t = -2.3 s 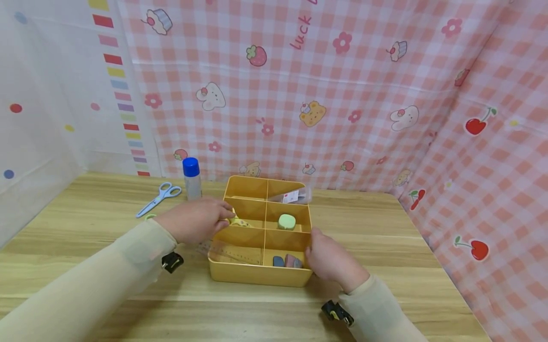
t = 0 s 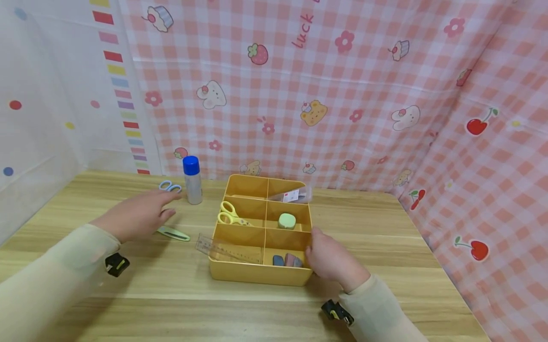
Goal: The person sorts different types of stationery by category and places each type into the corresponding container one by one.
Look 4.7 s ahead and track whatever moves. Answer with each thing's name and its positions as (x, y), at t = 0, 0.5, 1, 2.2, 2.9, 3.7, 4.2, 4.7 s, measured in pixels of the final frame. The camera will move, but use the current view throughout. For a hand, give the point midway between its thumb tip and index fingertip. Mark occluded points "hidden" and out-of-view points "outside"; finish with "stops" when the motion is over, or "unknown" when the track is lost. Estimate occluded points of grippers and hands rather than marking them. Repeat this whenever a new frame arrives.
left hand: (185, 202) (173, 207) (167, 211) (165, 220) (164, 224) (161, 226) stops

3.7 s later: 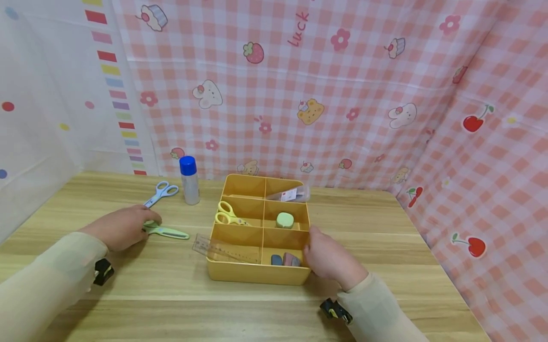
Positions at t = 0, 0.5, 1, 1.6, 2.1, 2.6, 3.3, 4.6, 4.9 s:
light green scissors: (164, 231) (164, 231) (165, 231) (164, 230) (164, 223) (167, 219) (180, 212) (202, 205) (208, 206)
left hand: (158, 227) (157, 227) (157, 228) (157, 229) (159, 224) (163, 220) (175, 213) (195, 206) (202, 206)

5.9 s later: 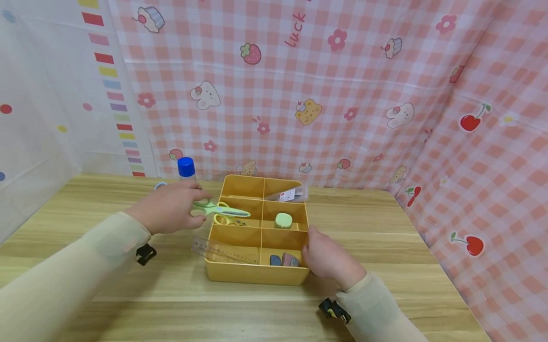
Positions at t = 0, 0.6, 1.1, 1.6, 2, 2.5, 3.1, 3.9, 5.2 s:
light green scissors: (218, 209) (224, 210) (227, 211) (230, 213) stops
left hand: (212, 207) (218, 206) (222, 207) (226, 211) (229, 212) (231, 212) (232, 212) (232, 213) (212, 186)

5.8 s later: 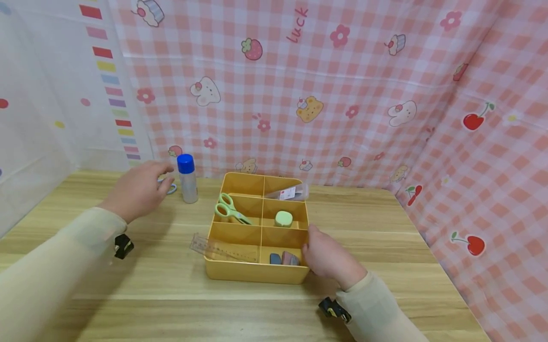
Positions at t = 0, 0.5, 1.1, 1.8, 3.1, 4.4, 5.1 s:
light blue scissors: (170, 187) (170, 187) (161, 192) (165, 189) (167, 194) (162, 206) (157, 201)
left hand: (179, 174) (164, 184) (161, 199) (167, 202) (167, 203) (168, 201) (164, 198)

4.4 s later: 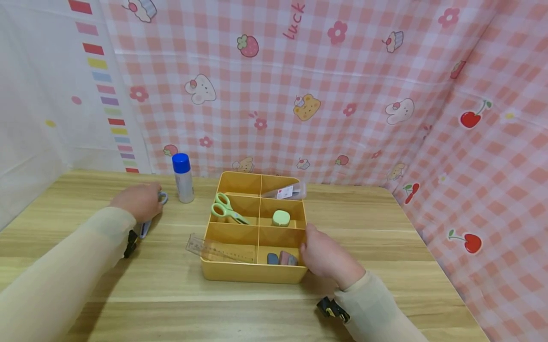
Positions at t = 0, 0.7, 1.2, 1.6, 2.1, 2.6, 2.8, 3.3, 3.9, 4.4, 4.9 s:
light blue scissors: (155, 208) (152, 205) (157, 195) (164, 185) (175, 177) (198, 180) (207, 184) (219, 193) (229, 205) stops
left hand: (163, 202) (159, 198) (162, 183) (165, 176) (176, 168) (195, 172) (205, 175) (217, 184) (226, 201) (228, 206) (231, 208)

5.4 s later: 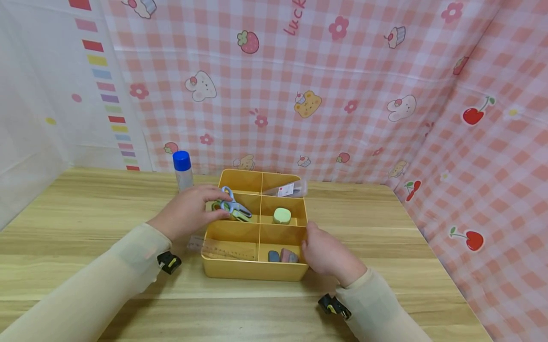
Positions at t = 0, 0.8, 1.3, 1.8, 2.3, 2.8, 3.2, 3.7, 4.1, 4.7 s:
left hand: (233, 206) (231, 208) (217, 182) (200, 160) (199, 157) (202, 160) (200, 162) stops

